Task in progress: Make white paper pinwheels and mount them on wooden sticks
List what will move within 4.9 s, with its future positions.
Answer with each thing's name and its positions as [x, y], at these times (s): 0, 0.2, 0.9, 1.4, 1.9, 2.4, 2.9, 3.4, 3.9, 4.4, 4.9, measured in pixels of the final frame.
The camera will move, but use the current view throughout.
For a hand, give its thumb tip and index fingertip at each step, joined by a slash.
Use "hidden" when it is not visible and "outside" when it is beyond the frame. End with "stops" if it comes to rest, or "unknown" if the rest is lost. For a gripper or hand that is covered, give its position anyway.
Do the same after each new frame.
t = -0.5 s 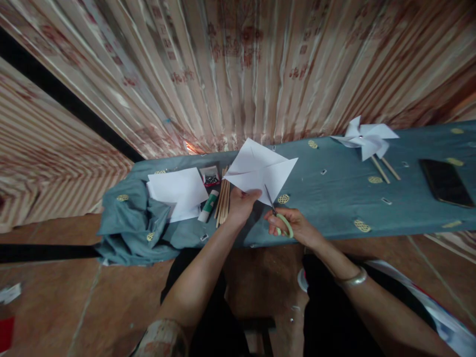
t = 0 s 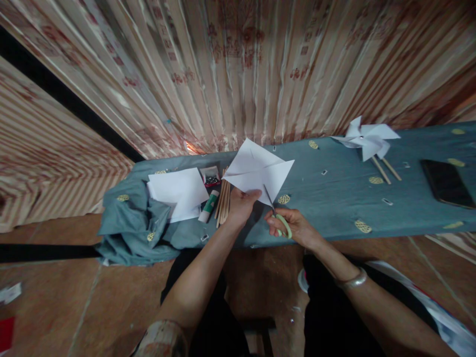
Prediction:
white paper square with diagonal cuts: [259, 172] [258, 172] [259, 175] [262, 177] [265, 177] [266, 177] [265, 177] [266, 178] [258, 180] [260, 189] [262, 194]
green-handled scissors: [275, 214] [275, 214] [275, 212] [276, 212] [277, 211] [277, 211] [277, 211] [276, 211] [276, 217] [316, 205] [317, 188]
left hand: [262, 192]/[256, 184] [262, 192]/[256, 184] [264, 194]/[258, 190] [266, 196]/[261, 191] [266, 198]/[261, 195] [267, 199]/[262, 197] [267, 198]/[262, 197] [267, 199]/[263, 197] [263, 195]/[256, 187] [258, 204]/[253, 194] [255, 214]/[250, 200]
right hand: [265, 223]/[268, 224] [265, 222]/[268, 224] [264, 221]/[269, 224] [266, 219]/[271, 225] [266, 217]/[273, 227] [265, 217]/[273, 227] [265, 217]/[273, 226] [265, 217]/[274, 226] [265, 219]/[269, 227] [304, 214]/[313, 205] [315, 191]/[325, 191]

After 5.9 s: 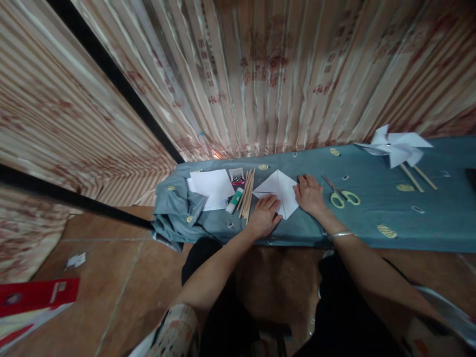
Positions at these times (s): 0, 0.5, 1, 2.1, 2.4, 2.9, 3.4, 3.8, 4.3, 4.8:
green and white glue stick: [235, 200] [235, 196] [242, 196] [301, 179] [303, 181] [295, 180] [292, 180] [289, 179] [287, 180] [284, 181]
left hand: [282, 217]/[281, 203] [234, 208]/[232, 197] [242, 202]/[242, 199] [276, 205]/[283, 200] [275, 208]/[287, 202] stops
right hand: [296, 186]/[299, 177] [287, 187]/[292, 175] [276, 190]/[274, 183] [300, 176]/[304, 177] [300, 176]/[301, 180] [289, 177]/[293, 182] [283, 182]/[289, 184] [280, 182]/[286, 183] [278, 184]/[284, 184] [277, 186]/[282, 185]

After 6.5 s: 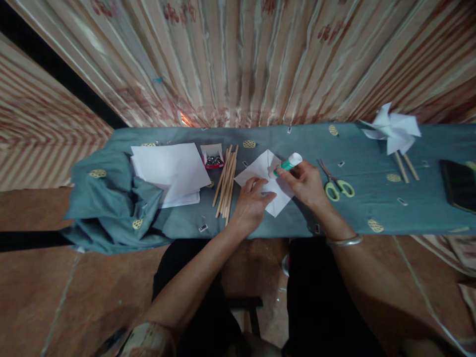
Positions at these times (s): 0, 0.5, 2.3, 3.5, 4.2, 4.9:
green and white glue stick: hidden [281, 166] [288, 171] [286, 170] [276, 170] [309, 161]

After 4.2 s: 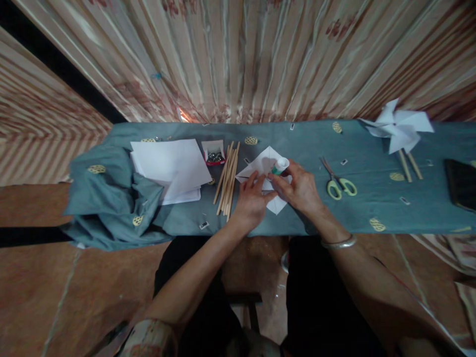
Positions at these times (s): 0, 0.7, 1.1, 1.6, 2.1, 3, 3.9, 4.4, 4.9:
green and white glue stick: [278, 168] [311, 158] [309, 164] [280, 180] [276, 184] [265, 192] [209, 186] [208, 189] [208, 189]
left hand: [262, 196]/[275, 193] [261, 198]/[275, 194] [258, 183]/[263, 168] [256, 199]/[262, 175] [257, 202]/[266, 175] [257, 205]/[260, 185] [208, 199]/[199, 182] [262, 206]/[269, 200] [264, 206]/[266, 203]
right hand: [270, 175]/[274, 171] [301, 161]/[302, 161] [308, 162]/[305, 163] [285, 177]/[281, 178] [282, 182]/[279, 182] [267, 197]/[263, 191] [288, 190]/[281, 182] [308, 188]/[300, 183] [293, 208]/[281, 193]

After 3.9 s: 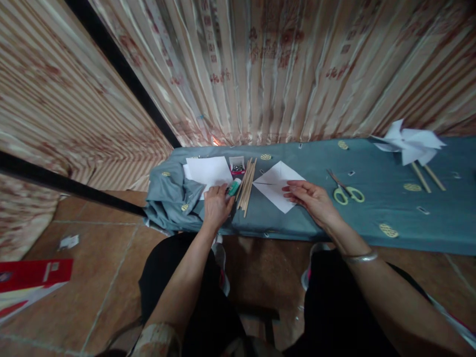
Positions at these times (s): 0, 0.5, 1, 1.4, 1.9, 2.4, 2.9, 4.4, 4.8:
left hand: [232, 197]/[226, 185] [274, 205]/[280, 201] [275, 205]/[277, 204] [277, 203]/[277, 205] [282, 212]/[281, 214] [278, 207]/[277, 209] stops
right hand: [289, 187]/[287, 185] [310, 190]/[305, 187] [300, 208]/[289, 196] [292, 212]/[290, 200] [288, 209]/[286, 212] [285, 203]/[284, 207] [285, 202]/[284, 205] [288, 209]/[277, 199] [286, 209]/[275, 199]

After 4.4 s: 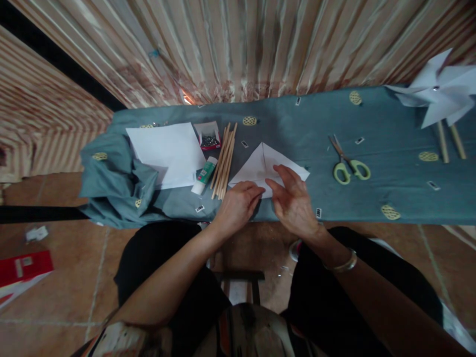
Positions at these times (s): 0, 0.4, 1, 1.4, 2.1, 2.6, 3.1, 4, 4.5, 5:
white paper square with diagonal cuts: [266, 176] [265, 174] [265, 174] [269, 177] [278, 183] [277, 181] [278, 182] [275, 179] stops
left hand: [260, 195]/[267, 192] [261, 197]/[266, 193] [261, 197]/[265, 195] [260, 198]/[264, 195] [261, 195]/[273, 189] [278, 211]/[276, 209] [268, 210]/[266, 208] [269, 214]/[278, 206] stops
right hand: [276, 194]/[262, 183] [273, 194]/[259, 183] [277, 192]/[262, 184] [296, 173]/[290, 160] [306, 188]/[305, 180] [311, 187]/[304, 179] [299, 209]/[291, 199] [281, 189]/[280, 192] [281, 189]/[280, 192] [280, 189]/[276, 188]

